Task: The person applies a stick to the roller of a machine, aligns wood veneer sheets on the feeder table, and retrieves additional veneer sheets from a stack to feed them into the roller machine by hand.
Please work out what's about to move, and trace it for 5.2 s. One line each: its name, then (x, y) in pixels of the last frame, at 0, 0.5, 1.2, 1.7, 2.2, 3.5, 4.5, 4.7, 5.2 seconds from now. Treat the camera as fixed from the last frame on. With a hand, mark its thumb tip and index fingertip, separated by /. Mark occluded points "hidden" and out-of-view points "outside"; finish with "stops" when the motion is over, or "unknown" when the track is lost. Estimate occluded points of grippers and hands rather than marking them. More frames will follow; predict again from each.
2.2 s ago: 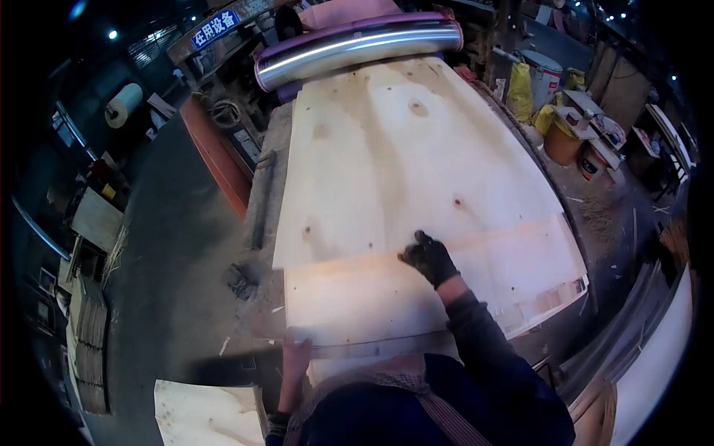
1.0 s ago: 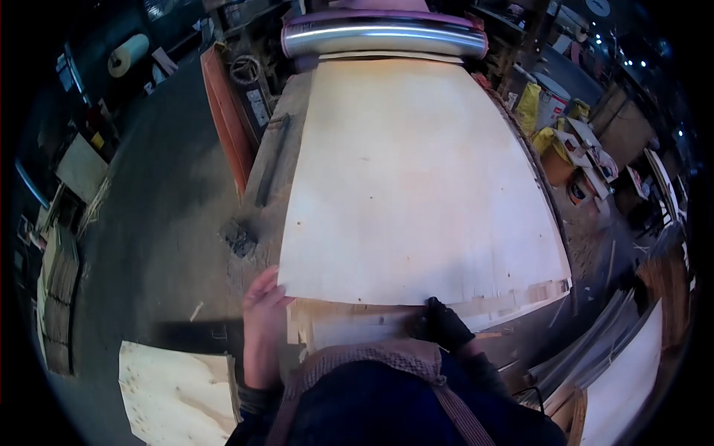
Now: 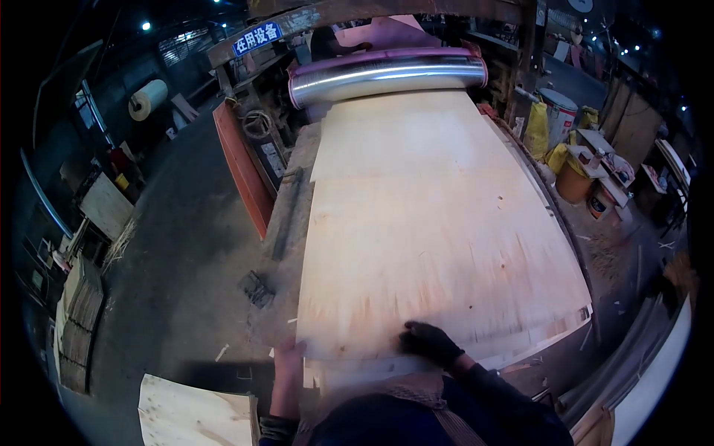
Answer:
veneer sheet with orange speckles: (430, 223) (333, 256) (447, 137) (396, 115) (396, 115) hidden hidden hidden hidden
veneer sheet with reddish and grey streaks: hidden hidden (423, 292) (426, 249) (428, 223) (392, 115) hidden hidden hidden
veneer sheet with long brown stripe: hidden hidden hidden hidden hidden (421, 249) (395, 240) (393, 238) (422, 174)
left hand: (305, 344)/(304, 332) (282, 337)/(281, 318) (322, 353)/(309, 343) (311, 347)/(307, 328) (284, 337)/(276, 313) (319, 352)/(310, 324) (316, 337)/(303, 319) (318, 339)/(313, 318) (315, 337)/(297, 318)
right hand: (417, 328)/(406, 326) (457, 337)/(446, 346) (435, 254)/(430, 252) (425, 357)/(413, 358) (455, 352)/(444, 356) (446, 372)/(432, 372) (437, 376)/(435, 368) (456, 351)/(445, 361) (429, 272)/(423, 280)

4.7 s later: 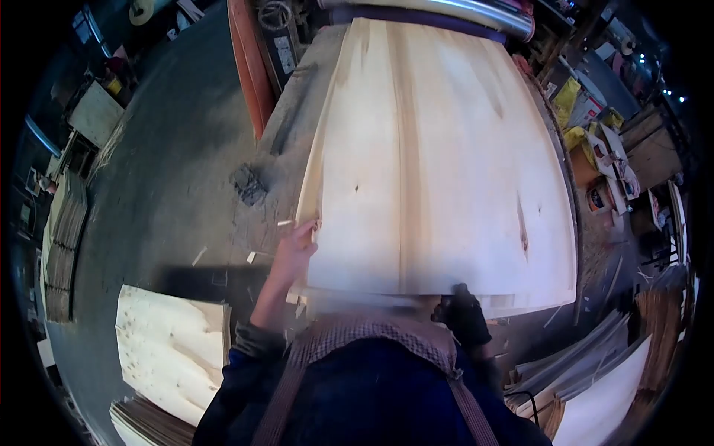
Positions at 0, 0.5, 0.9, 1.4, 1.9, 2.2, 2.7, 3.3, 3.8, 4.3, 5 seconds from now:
veneer sheet with long brown stripe: (435, 145) (465, 92) (460, 54) (460, 54) hidden hidden hidden hidden hidden hidden hidden
streaked veneer sheet with central knot: hidden (422, 249) (474, 170) (463, 149) (476, 102) (469, 68) (451, 39) hidden hidden hidden hidden
striped veneer sheet with two long knots: hidden hidden hidden hidden (416, 266) (442, 216) (443, 170) (455, 128) (455, 75) (455, 75) hidden
tan veneer sheet with small dark knots: hidden hidden hidden hidden hidden hidden hidden hidden (472, 205) (490, 177) (499, 112)
left hand: (314, 248)/(312, 222) (308, 245)/(291, 221) (313, 249)/(297, 227) (302, 235)/(294, 195) (306, 258)/(290, 235) (315, 263)/(296, 245) (299, 259)/(299, 228) (280, 247)/(270, 228) (327, 275)/(312, 251) (324, 273)/(321, 237) (311, 256)/(296, 234)
right hand: (463, 288)/(450, 297) (445, 196)/(438, 203) (414, 229)/(404, 221) (426, 305)/(418, 298) (447, 223)/(442, 228) (435, 186)/(427, 185) (418, 298)/(404, 295) (446, 267)/(435, 274) (440, 201)/(430, 197) (438, 314)/(423, 313) (450, 240)/(448, 242)

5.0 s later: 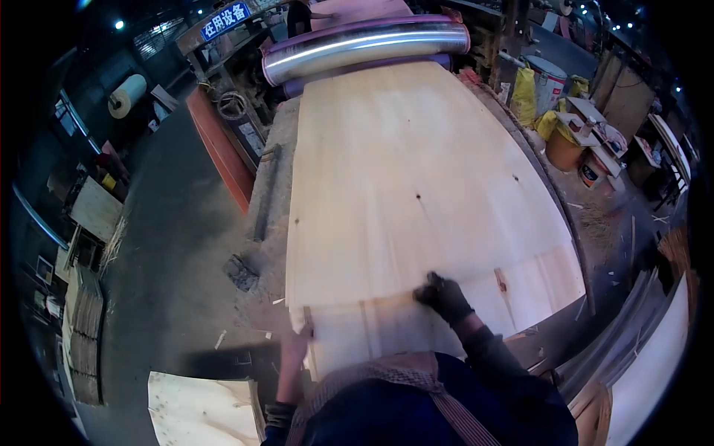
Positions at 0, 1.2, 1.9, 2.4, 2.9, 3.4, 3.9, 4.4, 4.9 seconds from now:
tan veneer sheet with small dark knots: (404, 162) (354, 80) hidden hidden hidden hidden hidden hidden hidden
pale veneer sheet with thin streaks: (407, 326) (331, 274) (387, 135) (280, 123) (280, 123) hidden hidden hidden hidden
tan veneer sheet with three dark knots: hidden hidden (416, 277) (399, 233) (382, 214) (399, 193) (401, 191) (386, 128) (369, 96)
tan veneer sheet with two dark knots: hidden hidden hidden hidden hidden hidden hidden (406, 279) (403, 212)
left hand: (305, 327)/(288, 309) (294, 326)/(283, 298) (326, 337)/(303, 320) (317, 340)/(309, 316) (305, 334)/(302, 312) (298, 303)/(291, 281) (260, 300)/(257, 273) (313, 326)/(297, 308) (305, 323)/(293, 307)
right hand: (424, 284)/(425, 286) (443, 356)/(438, 358) (400, 258)/(392, 252) (421, 357)/(412, 352) (441, 363)/(434, 361) (420, 355)/(415, 354) (438, 344)/(431, 347) (406, 228)/(402, 227) (405, 341)/(398, 335)

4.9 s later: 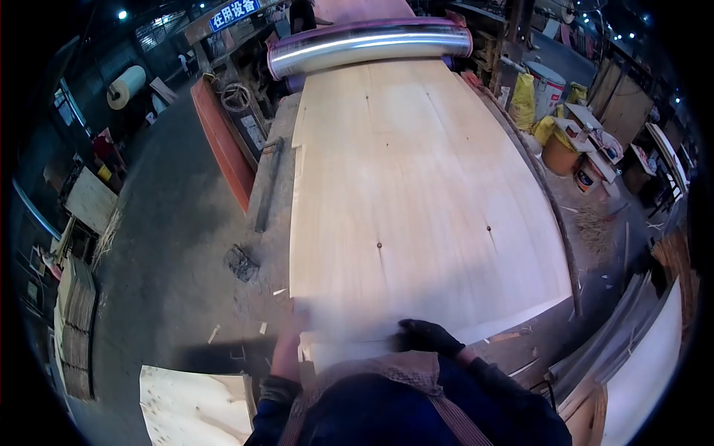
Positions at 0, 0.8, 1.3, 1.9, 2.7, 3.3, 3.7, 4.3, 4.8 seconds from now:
tan veneer sheet with two dark knots: (413, 201) (425, 177) (461, 174) (408, 125) (372, 85) hidden hidden hidden hidden
white veneer sheet with stripe and two large knots: hidden hidden (426, 326) (418, 285) (409, 211) (416, 190) (444, 209) (442, 204) (405, 171)
left hand: (306, 314)/(294, 299) (276, 299)/(276, 278) (270, 296)/(269, 275) (310, 311)/(298, 297) (312, 315)/(305, 288) (282, 283)/(282, 259) (291, 281)/(292, 256) (283, 276)/(284, 251) (265, 269)/(261, 255)
right hand: (409, 331)/(401, 326) (442, 321)/(440, 328) (478, 297)/(464, 308) (411, 224)/(407, 229) (423, 348)/(412, 344) (437, 344)/(428, 339) (542, 322)/(539, 325) (550, 321)/(539, 322) (447, 297)/(442, 309)

